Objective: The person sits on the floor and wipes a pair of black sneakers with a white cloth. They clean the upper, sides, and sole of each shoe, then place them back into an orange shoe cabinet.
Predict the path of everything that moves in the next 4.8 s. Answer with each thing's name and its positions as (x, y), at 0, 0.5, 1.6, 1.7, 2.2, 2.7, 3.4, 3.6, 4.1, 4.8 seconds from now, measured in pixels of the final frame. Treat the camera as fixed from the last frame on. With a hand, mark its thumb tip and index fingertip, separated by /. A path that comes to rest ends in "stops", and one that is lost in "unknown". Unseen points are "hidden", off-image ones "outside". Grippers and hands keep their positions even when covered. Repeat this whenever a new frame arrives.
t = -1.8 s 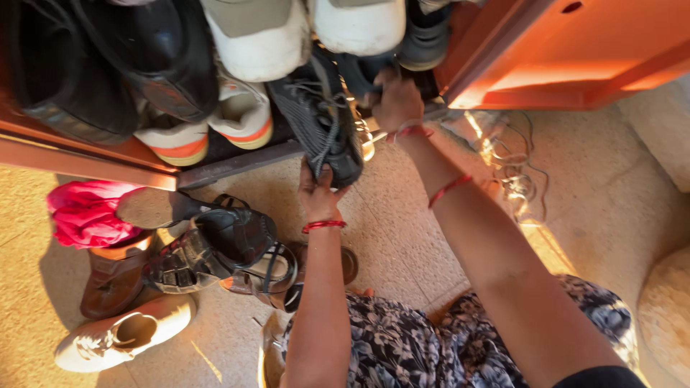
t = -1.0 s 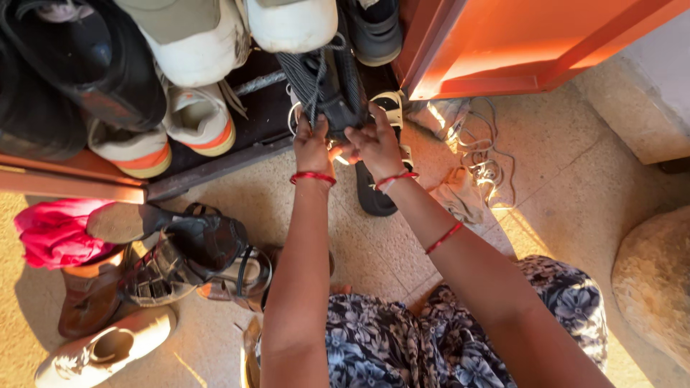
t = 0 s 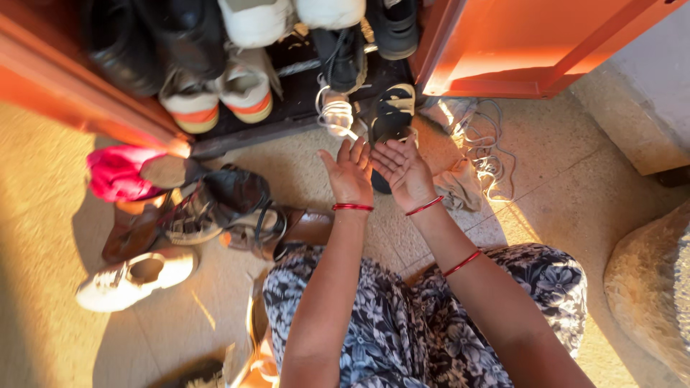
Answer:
black knit sneaker: (192, 375) (192, 375) outside outside (215, 183) (356, 111) (408, 119) (412, 126) (410, 162) (426, 156)
white cloth: (459, 185) (459, 185) (459, 185) (459, 185) (459, 185) (459, 185) (504, 155) (522, 143) (471, 115) (508, 81)
left hand: (318, 155)/(349, 139) (259, 195)/(277, 189) outside outside (225, 211)/(226, 199) (403, 129)/(374, 125) (455, 130)/(429, 107) (449, 136)/(428, 115) (444, 164)/(434, 145) (445, 167)/(437, 156)
right hand: (415, 137)/(387, 143) (297, 183)/(288, 190) outside outside (323, 235)/(297, 214) (471, 173)/(468, 148) (464, 198)/(466, 193) (517, 151)/(527, 137) (462, 140)/(459, 135) (492, 95)/(492, 90)

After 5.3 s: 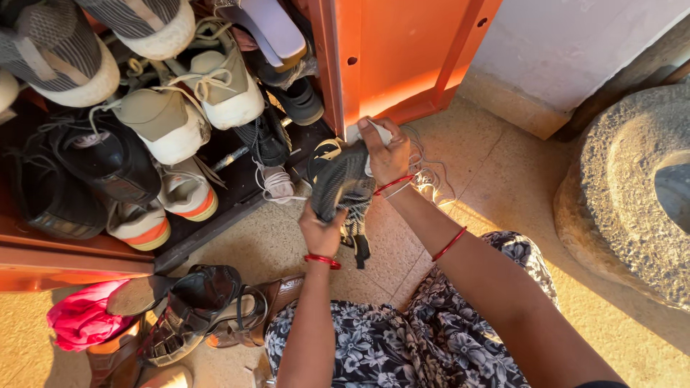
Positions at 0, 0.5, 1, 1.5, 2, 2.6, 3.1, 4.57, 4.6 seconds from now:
black knit sneaker: (344, 189) (324, 183) (327, 179) (313, 205) (318, 206) (309, 200) (318, 190) (323, 177) (322, 177)
white cloth: (378, 138) (331, 121) (339, 127) (330, 173) (330, 182) (324, 173) (341, 160) (336, 211) (339, 212)
left hand: (344, 208)/(330, 195) (315, 198)/(300, 182) (335, 190)/(291, 164) (308, 216)/(300, 200) (319, 206)/(319, 191) (318, 202)/(314, 191) (316, 204)/(308, 191) (328, 167)/(301, 152) (326, 170)/(301, 153)
right hand: (364, 121)/(362, 125) (325, 117)/(328, 119) (328, 133)/(331, 131) (315, 168)/(314, 169) (317, 185)/(320, 179) (316, 175)/(321, 175) (339, 164)/(337, 160) (340, 212)/(332, 195) (341, 216)/(333, 199)

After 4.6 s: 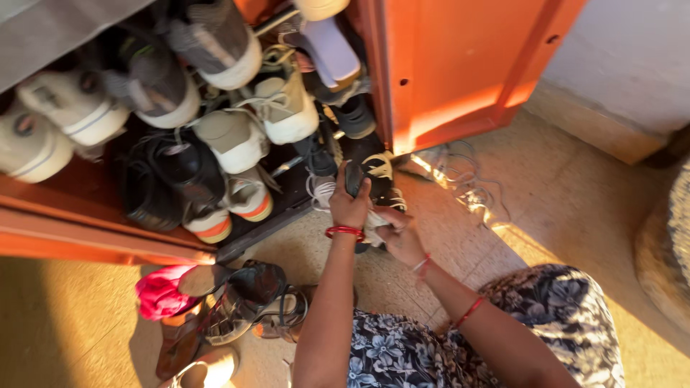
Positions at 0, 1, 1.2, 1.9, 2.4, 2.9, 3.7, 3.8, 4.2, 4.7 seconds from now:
black knit sneaker: (362, 189) (361, 183) (360, 175) (375, 159) (407, 177) (401, 190) (374, 189) (370, 195) (402, 191) (400, 188)
white cloth: (376, 224) (380, 209) (378, 177) (395, 142) (381, 211) (350, 213) (354, 191) (360, 178) (373, 228) (358, 217)
left hand: (366, 182)/(343, 164) (368, 176)/(342, 161) (363, 168)/(340, 148) (387, 151)/(356, 124) (372, 181)/(357, 166) (359, 237)/(349, 215) (338, 227)/(333, 210) (342, 224)/(340, 208) (350, 211)/(364, 206) (343, 209)/(361, 205)
right hand: (379, 228)/(371, 211) (381, 221)/(375, 203) (382, 192)/(378, 173) (395, 166)/(392, 139) (392, 226)/(377, 217) (366, 227)/(350, 216) (378, 217)/(353, 196) (377, 194)/(362, 167) (383, 238)/(374, 219) (374, 238)/(356, 224)

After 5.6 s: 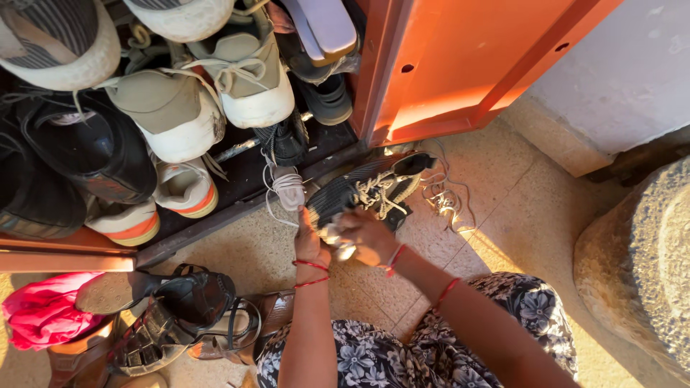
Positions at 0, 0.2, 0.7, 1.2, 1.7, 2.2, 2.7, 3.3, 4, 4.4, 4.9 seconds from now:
black knit sneaker: (369, 191) (360, 200) (369, 187) (375, 187) (388, 184) (371, 194) (370, 198) (389, 193) (392, 191) (378, 201) (357, 206)
white cloth: (340, 237) (379, 217) (336, 228) (323, 213) (332, 207) (355, 181) (397, 168) (362, 190) (334, 215) (418, 163) (390, 197)
left hand: (297, 207)/(315, 205) (302, 205)/(320, 204) (301, 204)/(321, 204) (308, 200)/(323, 200) (317, 198)/(332, 191) (340, 211)/(338, 202) (341, 216)/(338, 194) (340, 218)/(338, 198) (336, 213)/(336, 197) (345, 216)/(345, 195) (324, 213)/(311, 195)
right hand: (352, 245)/(341, 239) (391, 220)/(379, 216) (339, 227)/(335, 215) (330, 235)/(322, 224) (340, 216)/(330, 202) (358, 186)/(345, 175) (400, 175)/(395, 169) (365, 201)/(365, 199) (347, 220)/(336, 206) (429, 170)/(417, 152) (391, 197)/(386, 185)

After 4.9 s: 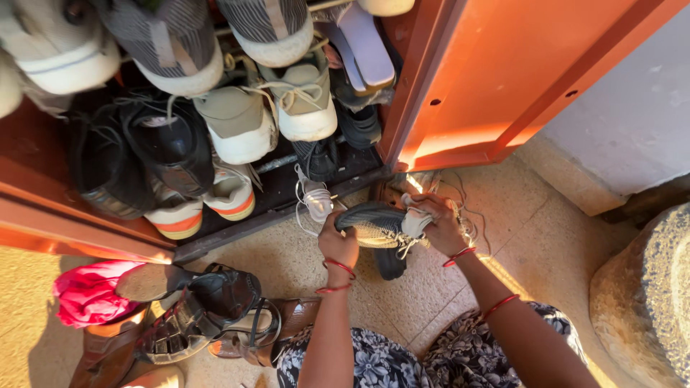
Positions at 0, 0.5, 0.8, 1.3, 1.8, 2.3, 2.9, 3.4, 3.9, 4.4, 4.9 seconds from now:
black knit sneaker: (383, 224) (388, 232) (391, 230) (408, 221) (393, 224) (410, 213) (415, 214) (401, 220) (408, 213) (400, 218) (394, 205)
white cloth: (415, 218) (403, 233) (407, 221) (354, 238) (418, 209) (372, 229) (407, 212) (436, 198) (372, 231) (433, 192) (366, 224)
left hand: (351, 228)/(340, 211) (366, 244)/(355, 225) (363, 243)/(355, 227) (350, 234)/(346, 228) (366, 238)/(354, 218) (369, 239)/(360, 216) (363, 237)/(359, 218) (367, 241)/(359, 220) (363, 235)/(354, 217) (365, 235)/(356, 214) (355, 232)/(337, 219)
right hand: (416, 218)/(411, 205) (403, 234)/(397, 221) (414, 223)/(416, 214) (378, 258)/(357, 235) (433, 223)/(420, 200) (394, 243)/(376, 227) (380, 240)/(369, 227) (450, 209)/(436, 197) (391, 229)/(374, 228) (444, 204)/(432, 192) (383, 239)/(372, 223)

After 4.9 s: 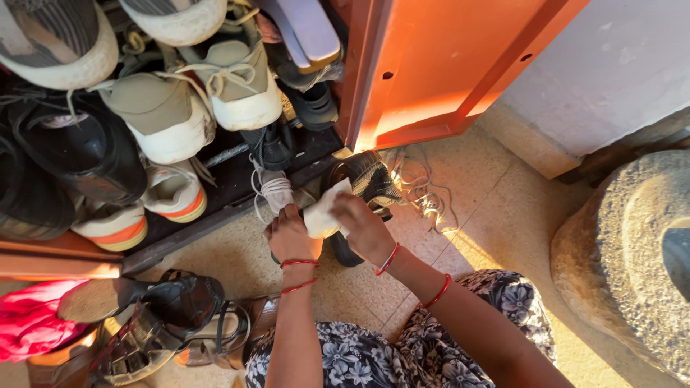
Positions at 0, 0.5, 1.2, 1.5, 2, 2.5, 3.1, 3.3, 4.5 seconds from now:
black knit sneaker: (356, 189) (344, 189) (357, 203) (357, 198) (335, 192) (331, 173) (339, 185) (338, 187) (338, 208)
white cloth: (327, 211) (346, 212) (381, 168) (349, 202) (353, 195) (384, 126) (354, 167) (359, 169) (329, 195)
left hand: (319, 220)/(298, 208) (326, 220)/(305, 207) (323, 229)/(314, 210) (319, 232)/(312, 223) (304, 231)/(293, 231) (308, 223)/(293, 224) (354, 226)/(332, 204) (359, 217)/(330, 193) (325, 230)/(321, 207)
right hand: (346, 225)/(333, 210) (355, 209)/(342, 200) (400, 173)/(385, 164) (355, 218)/(343, 210) (354, 218)/(348, 209) (395, 136)/(387, 117) (357, 184)/(353, 142) (364, 180)/(362, 149) (330, 210)/(327, 191)

